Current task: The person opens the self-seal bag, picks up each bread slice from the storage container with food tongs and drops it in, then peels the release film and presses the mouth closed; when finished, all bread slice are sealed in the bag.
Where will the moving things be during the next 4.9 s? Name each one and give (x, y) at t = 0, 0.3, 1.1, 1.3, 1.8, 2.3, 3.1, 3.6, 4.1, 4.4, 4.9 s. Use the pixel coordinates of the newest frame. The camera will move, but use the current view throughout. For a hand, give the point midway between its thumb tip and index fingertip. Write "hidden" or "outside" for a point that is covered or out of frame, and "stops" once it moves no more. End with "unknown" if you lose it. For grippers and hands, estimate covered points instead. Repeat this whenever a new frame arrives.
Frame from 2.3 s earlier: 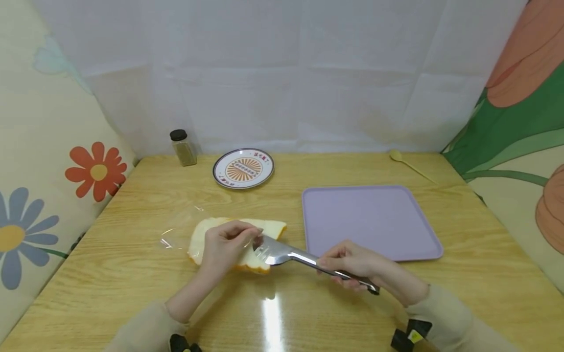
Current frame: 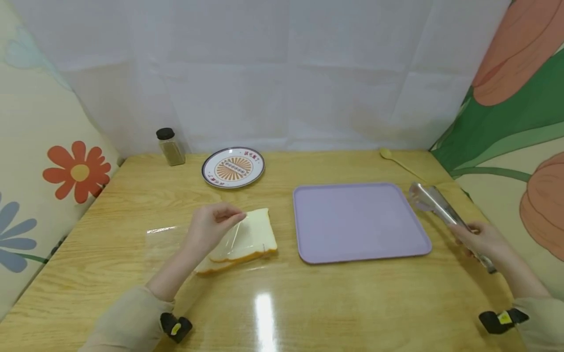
clear self-seal bag: (199, 247) (199, 248) (198, 248) (199, 250) (198, 250) (198, 250) (200, 250) (201, 249) (202, 250) (204, 250) (229, 249)
white bread slice: (245, 236) (245, 236) (245, 236) (245, 236) (245, 236) (245, 236) (242, 237) (241, 237) (242, 237) (242, 238) (251, 215)
white bread slice: (219, 256) (219, 256) (219, 256) (219, 256) (219, 256) (219, 256) (210, 254) (210, 251) (211, 253) (213, 253) (229, 240)
left hand: (227, 215) (227, 216) (229, 219) (229, 224) (228, 222) (222, 217) (218, 210) (215, 212) (220, 216) (225, 216) (212, 199)
right hand: (432, 229) (434, 226) (417, 215) (378, 219) (282, 264) (231, 271) (218, 260) (220, 268) (221, 269) (221, 269) (252, 237)

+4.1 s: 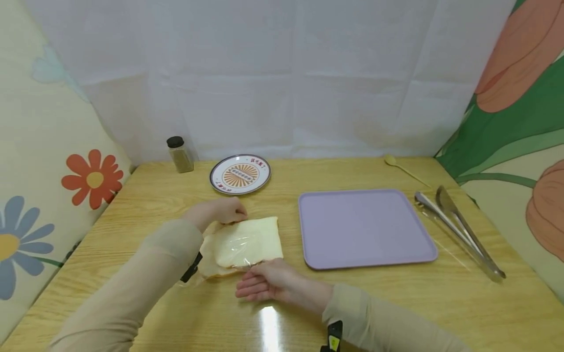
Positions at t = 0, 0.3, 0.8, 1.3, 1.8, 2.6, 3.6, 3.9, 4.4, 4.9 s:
clear self-seal bag: (210, 254) (212, 254) (236, 254) (259, 234) (259, 212) (258, 194) (257, 196) (257, 200) stops
white bread slice: (249, 242) (249, 243) (258, 220) (263, 197) (262, 187) (263, 191) (259, 197) (259, 202) (262, 203) (264, 207)
white bread slice: (219, 256) (221, 257) (237, 244) (259, 222) (247, 193) (248, 185) (246, 188) stops
left hand: (227, 221) (233, 221) (219, 204) (213, 194) (201, 179) stops
right hand: (228, 272) (229, 273) (259, 241) (276, 197) (279, 177) (281, 171) (282, 173) stops

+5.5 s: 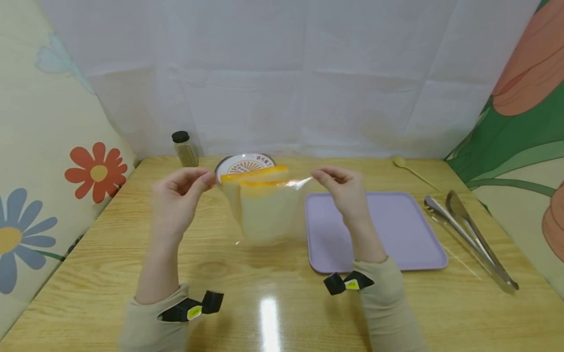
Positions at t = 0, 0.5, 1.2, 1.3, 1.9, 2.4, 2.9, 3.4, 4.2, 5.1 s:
white bread slice: (269, 212) (268, 215) (272, 215) (270, 221) (279, 224) (278, 225) (278, 224) (279, 225) (279, 225) hidden
white bread slice: (252, 192) (252, 193) (252, 195) (255, 205) (260, 212) (262, 213) (261, 211) (262, 213) (263, 213) hidden
left hand: (201, 176) (200, 174) (199, 174) (202, 180) (206, 187) (215, 185) (210, 182) stops
right hand: (292, 173) (291, 171) (293, 171) (292, 177) (294, 180) (292, 182) (291, 179) (294, 175) (296, 147) unknown

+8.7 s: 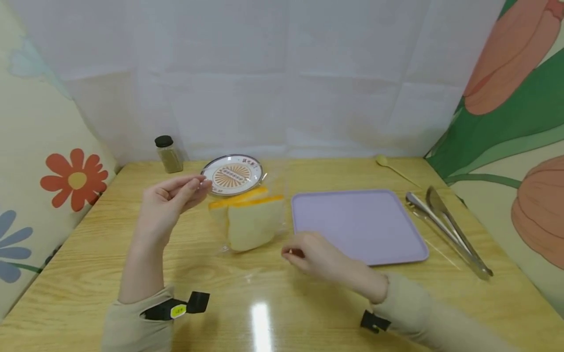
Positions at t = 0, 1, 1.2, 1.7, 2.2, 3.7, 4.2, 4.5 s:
clear self-seal bag: (248, 206) (249, 206) (248, 206) (248, 207) (248, 206) (257, 211) stops
white bread slice: (237, 208) (238, 208) (238, 208) (237, 209) (237, 209) (246, 212) stops
left hand: (187, 180) (188, 181) (188, 181) (187, 181) (188, 181) (192, 184) (192, 189) (192, 192)
right hand: (265, 254) (226, 269) (230, 257) (266, 191) (262, 175) (277, 180) (281, 183) (280, 184)

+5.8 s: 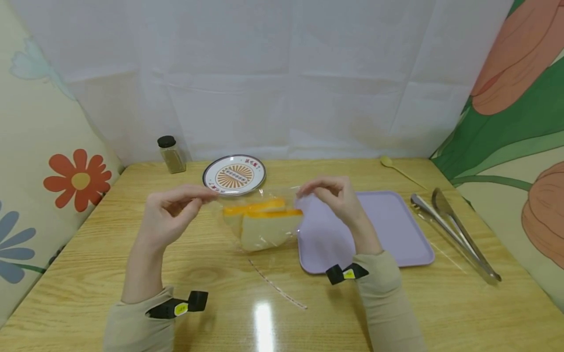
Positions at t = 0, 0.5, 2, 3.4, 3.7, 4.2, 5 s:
left hand: (194, 199) (198, 194) (205, 194) stops
right hand: (287, 190) (281, 189) (285, 189) (250, 181) (224, 196) (227, 198) (271, 195)

